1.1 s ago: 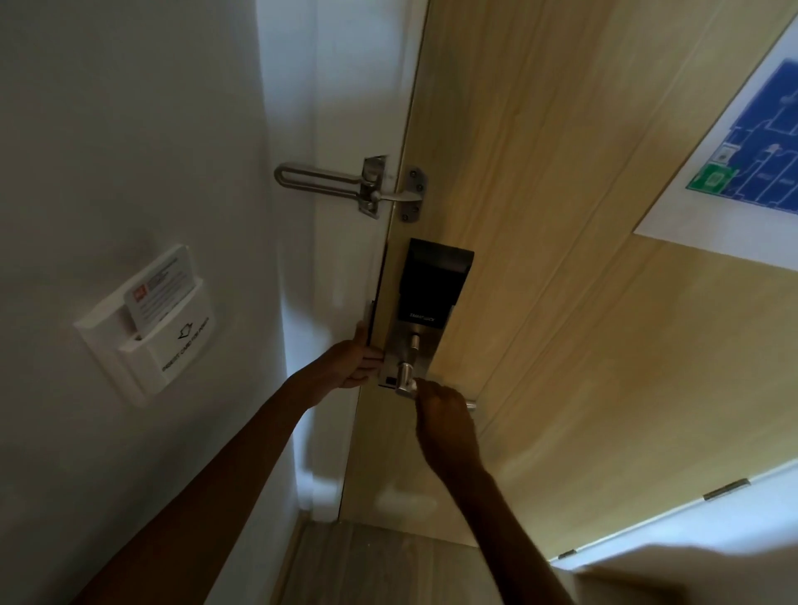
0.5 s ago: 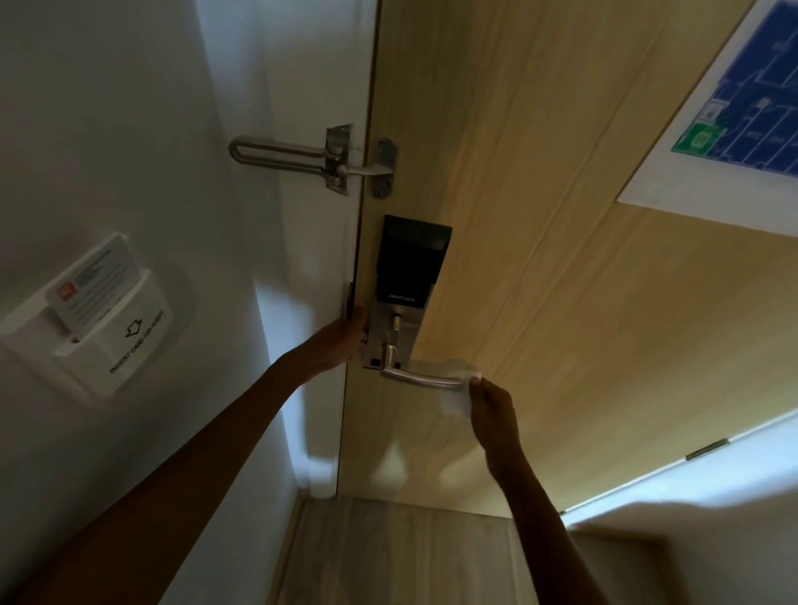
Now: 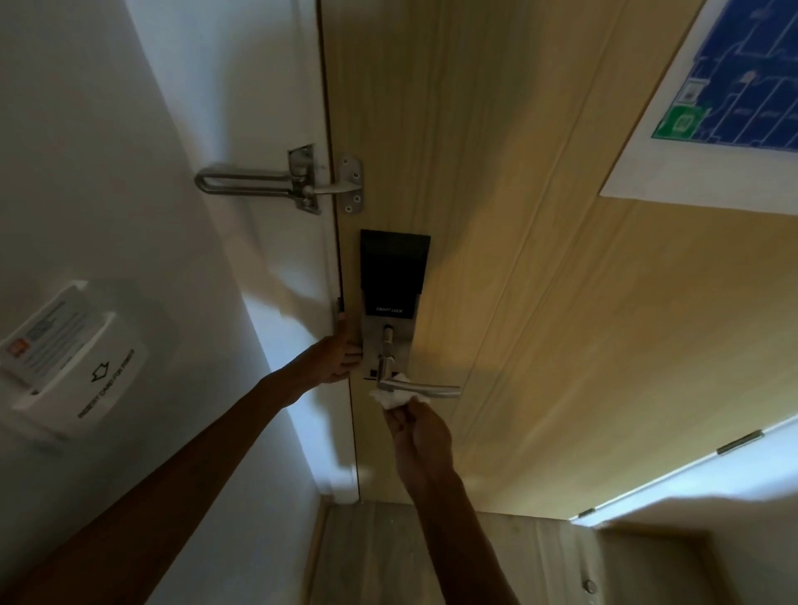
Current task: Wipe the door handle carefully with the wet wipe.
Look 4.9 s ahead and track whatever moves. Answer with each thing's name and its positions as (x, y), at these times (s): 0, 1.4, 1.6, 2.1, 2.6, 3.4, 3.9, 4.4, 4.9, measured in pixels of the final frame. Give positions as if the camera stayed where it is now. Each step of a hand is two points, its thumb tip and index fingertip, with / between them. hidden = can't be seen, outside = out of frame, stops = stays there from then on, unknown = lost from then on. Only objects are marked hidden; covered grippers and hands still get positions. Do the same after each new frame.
white wet wipe: (395, 394) (410, 396) (413, 386) (433, 387) (469, 385) (449, 373) (427, 386) (451, 388) (456, 387)
right hand: (405, 401)/(394, 386) (408, 405)/(402, 393) (406, 387)/(403, 390) (418, 393)/(418, 395) (455, 389)/(457, 385) (438, 371)/(435, 364) (420, 382)/(417, 381) (445, 379)/(442, 382) (447, 377)/(445, 381)

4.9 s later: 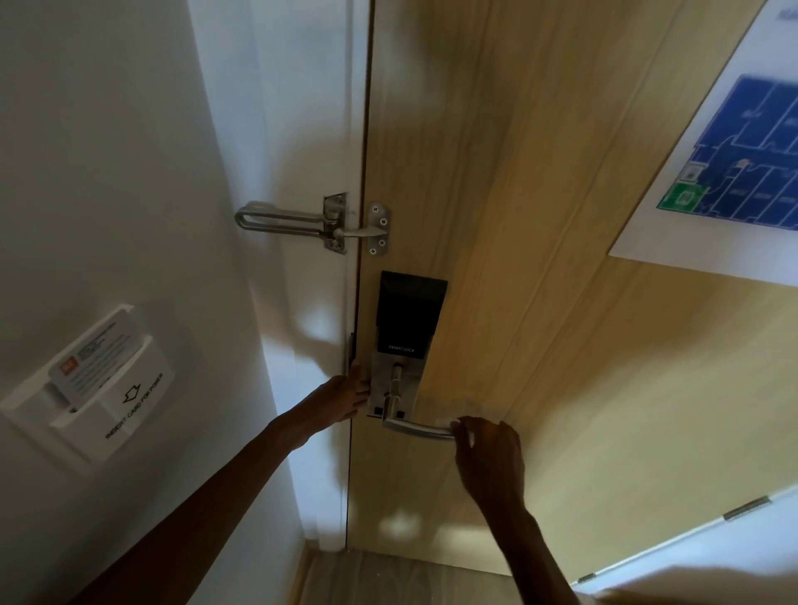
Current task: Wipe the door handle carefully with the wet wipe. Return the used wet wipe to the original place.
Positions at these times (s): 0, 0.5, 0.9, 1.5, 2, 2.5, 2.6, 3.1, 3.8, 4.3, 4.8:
white wet wipe: (461, 430) (467, 434) (462, 431) (468, 449) (401, 420) (397, 410) (394, 415) (376, 397) (385, 416) (536, 533) outside
left hand: (360, 366)/(372, 387) (368, 369)/(381, 390) (366, 374)/(384, 386) (363, 367)/(379, 386) (346, 357)/(374, 386) (339, 354)/(371, 388) (339, 353)/(371, 388) (331, 351)/(369, 389) (328, 362)/(368, 395) (435, 464)/(454, 500) outside
right hand: (453, 420)/(451, 424) (457, 427)/(453, 424) (461, 428)/(456, 421) (473, 446)/(461, 455) (404, 416)/(398, 415) (392, 409)/(390, 407) (391, 425)/(389, 416) (390, 443)/(378, 410) (398, 471)/(389, 455) (556, 525)/(541, 513) outside

